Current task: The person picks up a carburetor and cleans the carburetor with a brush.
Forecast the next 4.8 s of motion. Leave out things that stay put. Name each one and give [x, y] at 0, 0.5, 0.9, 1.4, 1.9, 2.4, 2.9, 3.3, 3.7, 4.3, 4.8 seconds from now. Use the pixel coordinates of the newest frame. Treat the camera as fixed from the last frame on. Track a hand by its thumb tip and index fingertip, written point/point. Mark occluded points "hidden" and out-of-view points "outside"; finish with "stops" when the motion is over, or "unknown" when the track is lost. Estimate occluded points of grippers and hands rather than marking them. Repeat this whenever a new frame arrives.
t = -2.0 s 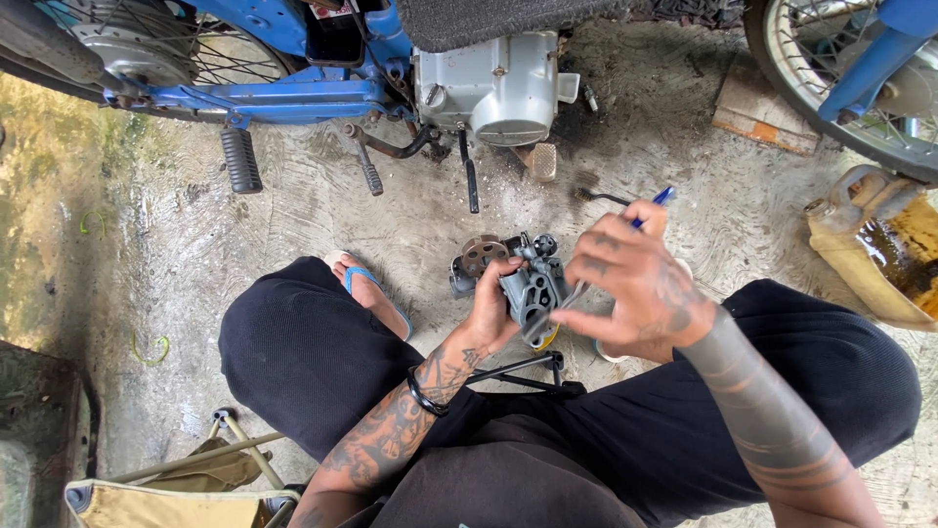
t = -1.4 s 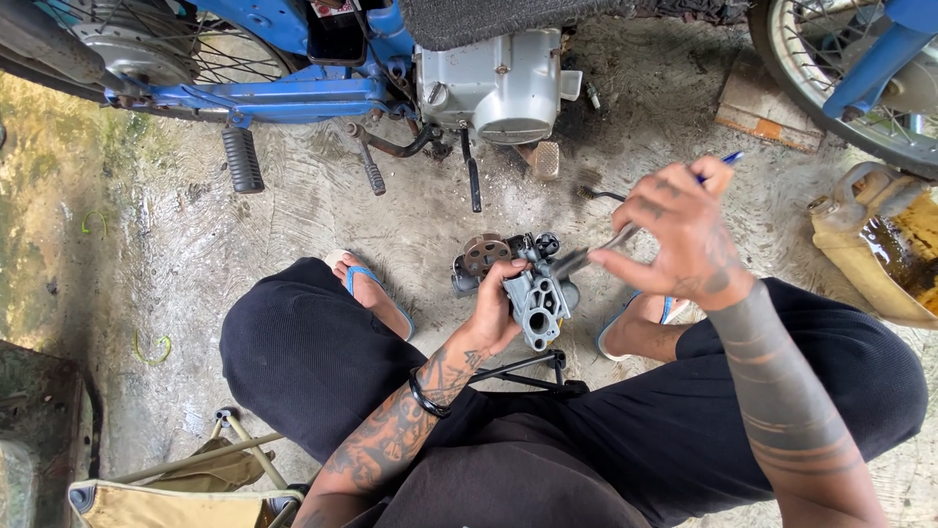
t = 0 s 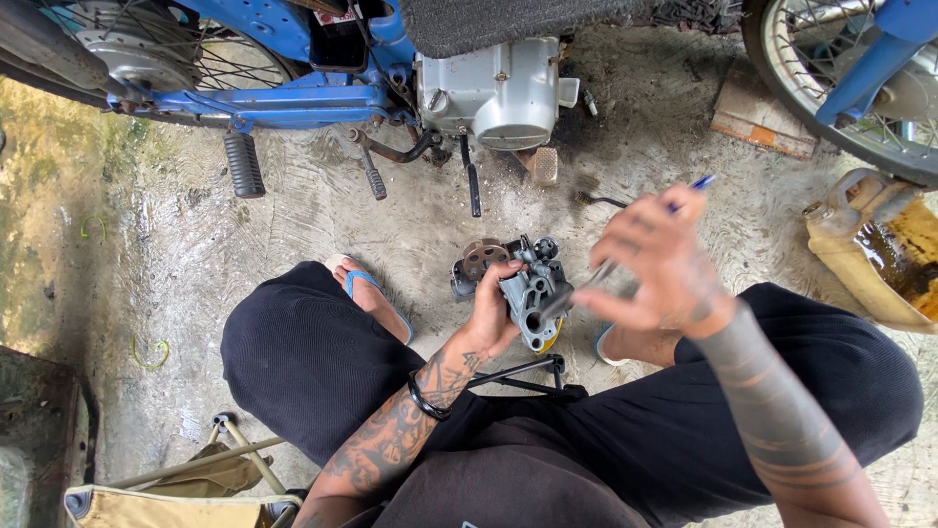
grey metal carburetor: [535, 299] [535, 293] [534, 292] [537, 293] [540, 294] [547, 293] [545, 294] [550, 294] [544, 293] [537, 284] [518, 284]
blue-handled brush: [623, 249] [596, 276] [597, 275] [602, 267] [625, 245] [651, 226] [628, 250] [646, 232] [639, 234] [593, 260] [583, 238]
left hand: [523, 252]/[539, 272] [521, 255]/[536, 275] [519, 253]/[534, 272] [524, 252]/[538, 270] [526, 254]/[539, 273] [531, 255]/[546, 274] [533, 253]/[547, 273] [534, 261]/[550, 281] [530, 259]/[544, 279] [525, 243]/[545, 261] [505, 244]/[525, 262]
right hand: [567, 301]/[598, 270] [549, 324]/[577, 292] [553, 317]/[583, 292] [560, 308]/[587, 283] [575, 291]/[605, 265] [588, 279]/[620, 252] [574, 300]/[603, 271] [584, 283]/[615, 258] [577, 285]/[610, 259] [550, 298]/[580, 273] [529, 292]/[570, 255]

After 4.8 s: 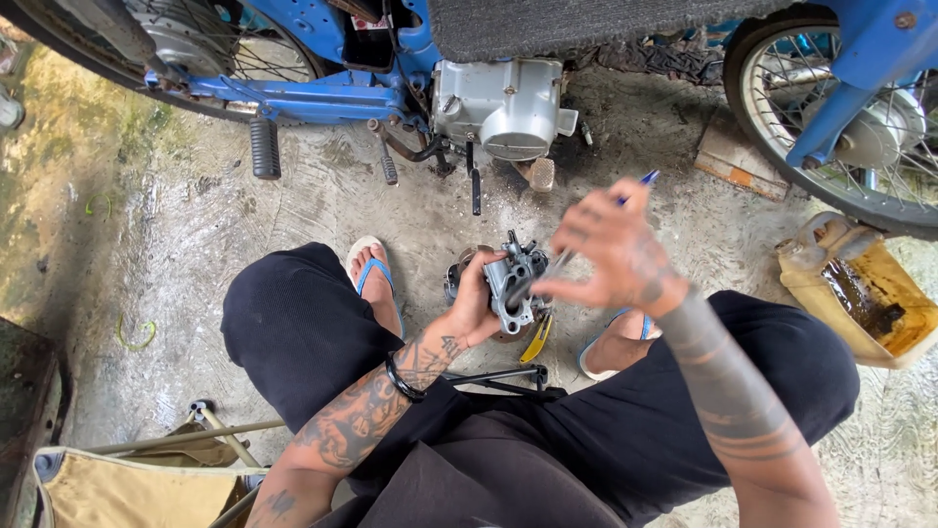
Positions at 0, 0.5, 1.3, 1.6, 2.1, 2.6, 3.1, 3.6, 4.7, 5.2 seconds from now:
grey metal carburetor: [516, 285] [539, 241] [548, 233] [548, 259] [540, 256] [542, 245] [547, 243] [540, 242] [539, 249] [539, 253]
blue-handled brush: [580, 239] [649, 169] [631, 182] [594, 222] [587, 213] [615, 189] [633, 159] [640, 155] [599, 205] [620, 187]
left hand: [507, 246]/[524, 265] [524, 196]/[568, 213] [537, 192]/[577, 216] [544, 215]/[561, 242] [536, 216]/[562, 236] [530, 208]/[567, 224] [534, 210]/[575, 230] [528, 210]/[575, 229] [534, 216]/[557, 232] [529, 212]/[565, 227]
right hand: [528, 285]/[567, 254] [584, 211]/[624, 183] [570, 217]/[606, 199] [548, 263]/[586, 235] [544, 254]/[576, 225] [561, 226]/[598, 205] [569, 196]/[610, 177] [577, 193]/[615, 177] [550, 242]/[584, 220] [564, 219]/[597, 204]

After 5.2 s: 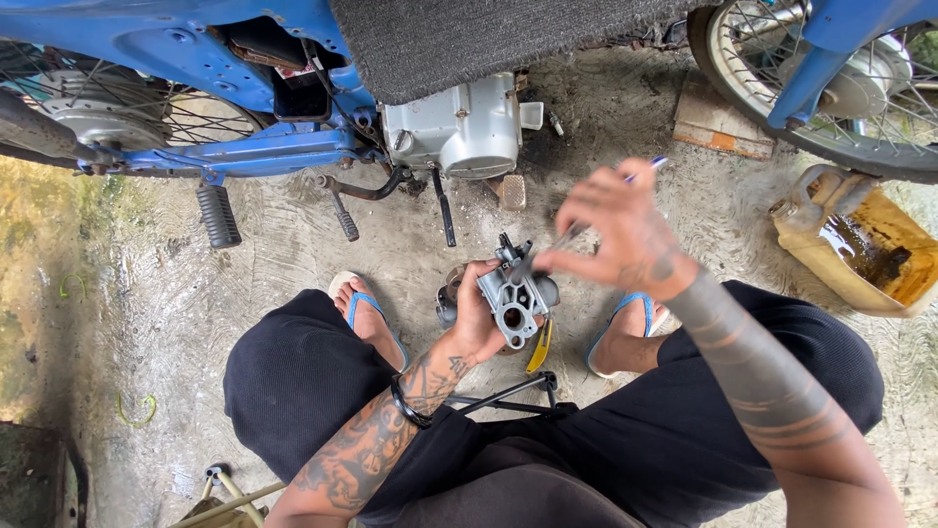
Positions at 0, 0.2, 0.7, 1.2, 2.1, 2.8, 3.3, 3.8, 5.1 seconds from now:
grey metal carburetor: [514, 295] [511, 295] [507, 288] stops
blue-handled brush: [586, 220] [579, 241] [564, 263] [551, 277] [561, 261] [575, 244] [557, 263] [571, 239] [575, 237]
left hand: [496, 253]/[537, 262] [494, 260]/[529, 267] [492, 252]/[521, 263] [484, 242]/[512, 257] [483, 244]/[513, 259] [482, 242]/[509, 255] [488, 246]/[517, 255] [485, 252]/[513, 257] [478, 254]/[504, 266]
right hand: [532, 265]/[566, 238] [526, 294]/[562, 258] [514, 313]/[546, 280] [505, 328]/[539, 290] [514, 317]/[547, 278] [524, 303]/[556, 265] [513, 313]/[544, 275] [521, 283]/[556, 253] [520, 288]/[556, 249]

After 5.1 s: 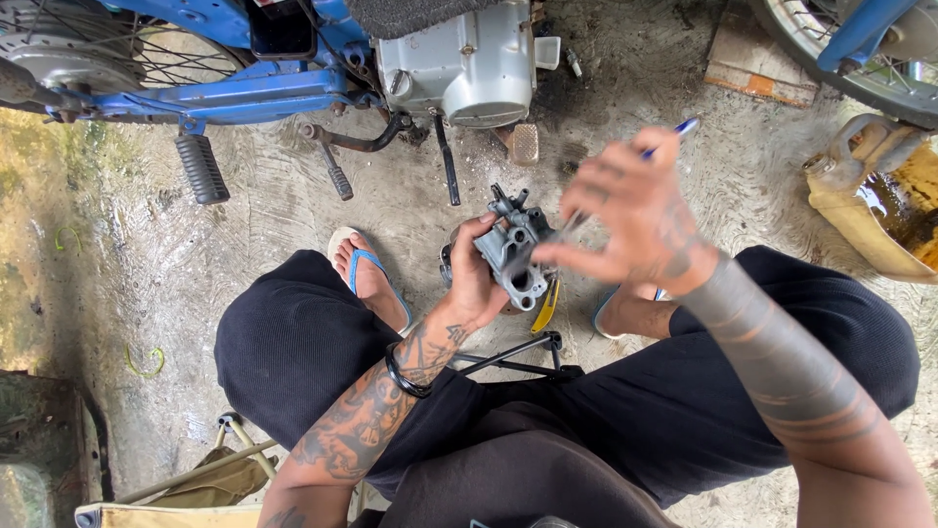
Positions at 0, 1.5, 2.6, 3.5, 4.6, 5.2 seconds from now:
grey metal carburetor: [514, 249] [493, 227] [502, 245] [514, 251] [520, 258] [519, 248]
blue-handled brush: [598, 199] [613, 185] [632, 173] [644, 170] [644, 170] [617, 197]
left hand: [487, 216]/[515, 230] [507, 238]/[459, 204] [492, 259]/[476, 212] [533, 274]/[487, 217] [533, 281]/[497, 222] [536, 265]/[492, 221]
right hand: [534, 257]/[575, 213] [542, 213]/[596, 188] [568, 201]/[610, 190] [560, 211]/[606, 190] [560, 218]/[603, 191] [548, 210]/[582, 207]

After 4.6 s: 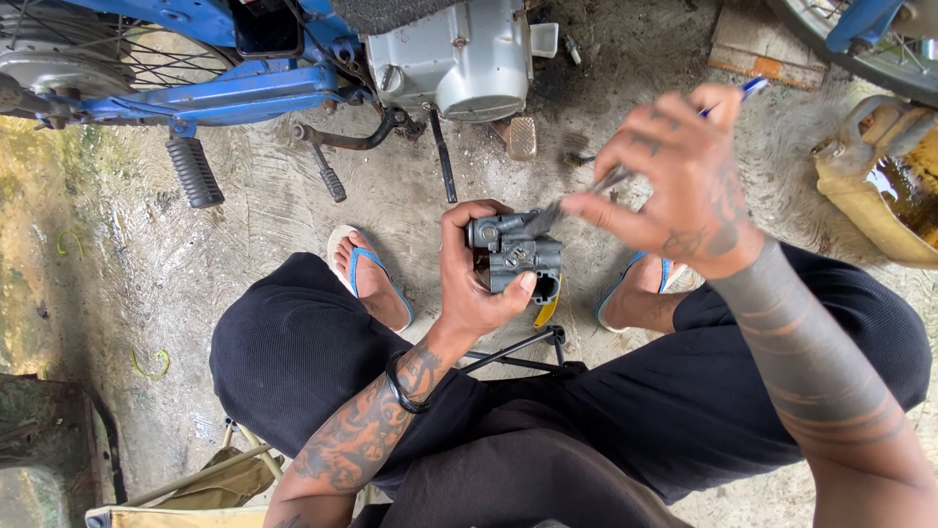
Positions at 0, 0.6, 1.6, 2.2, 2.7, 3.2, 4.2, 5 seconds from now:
grey metal carburetor: [516, 252] [515, 242] [524, 248] [521, 247] [520, 247] [525, 252] [518, 246] [538, 265]
blue-handled brush: [642, 158] [614, 186] [620, 175] [618, 175] [607, 179] [616, 179] [620, 185] [641, 182]
left hand: [529, 276]/[492, 216] [532, 259]/[487, 214] [547, 268]/[496, 213] [544, 266]/[493, 210] [537, 265]/[492, 211] [547, 274]/[494, 215] [541, 264]/[488, 211] [553, 288]/[520, 222]
right hand: [555, 210]/[600, 181] [543, 202]/[579, 198] [556, 206]/[586, 209] [558, 202]/[583, 201] [553, 199]/[578, 194] [559, 193]/[583, 198] [564, 207]/[581, 213] [583, 221]/[599, 226]

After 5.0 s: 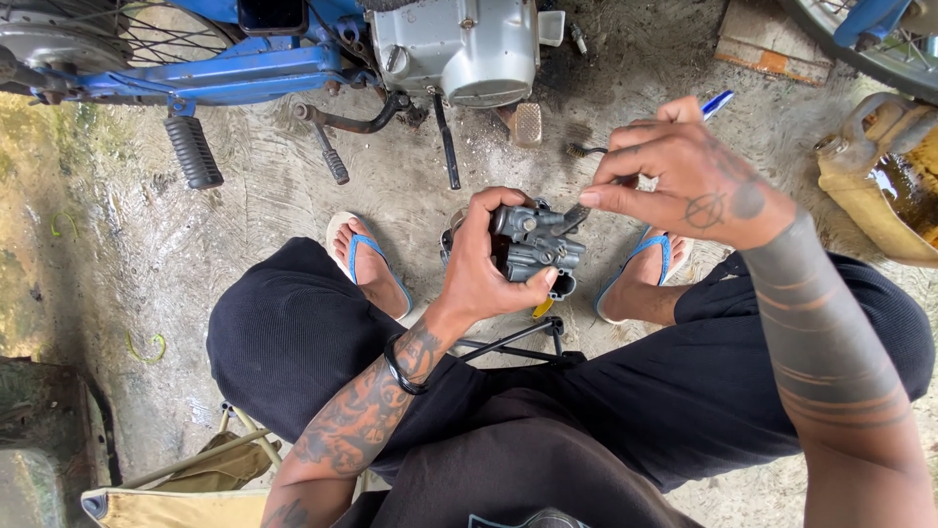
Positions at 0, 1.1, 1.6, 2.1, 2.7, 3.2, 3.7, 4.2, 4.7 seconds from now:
grey metal carburetor: [536, 246] [516, 249] [496, 240] [495, 236] [480, 221] [475, 213] [476, 219] [474, 211] [473, 208]
blue-handled brush: [643, 163] [633, 151] [608, 177] [641, 147] [600, 180] [643, 133] [606, 166] [619, 144] [619, 149]
left hand: [551, 269]/[520, 202] [505, 266]/[497, 195] [458, 206]/[514, 194] [460, 202]/[526, 200] [434, 200]/[525, 202] [428, 196]/[520, 205] [432, 200]/[523, 202] [434, 192]/[522, 207] [436, 190]/[513, 209]
right hand: [583, 202]/[599, 208] [579, 177]/[594, 186] [570, 202]/[577, 203] [573, 181]/[591, 182] [541, 231]/[561, 215] [553, 187]/[584, 170] [550, 217]/[568, 193] [550, 194]/[575, 174] [540, 204]/[571, 184]

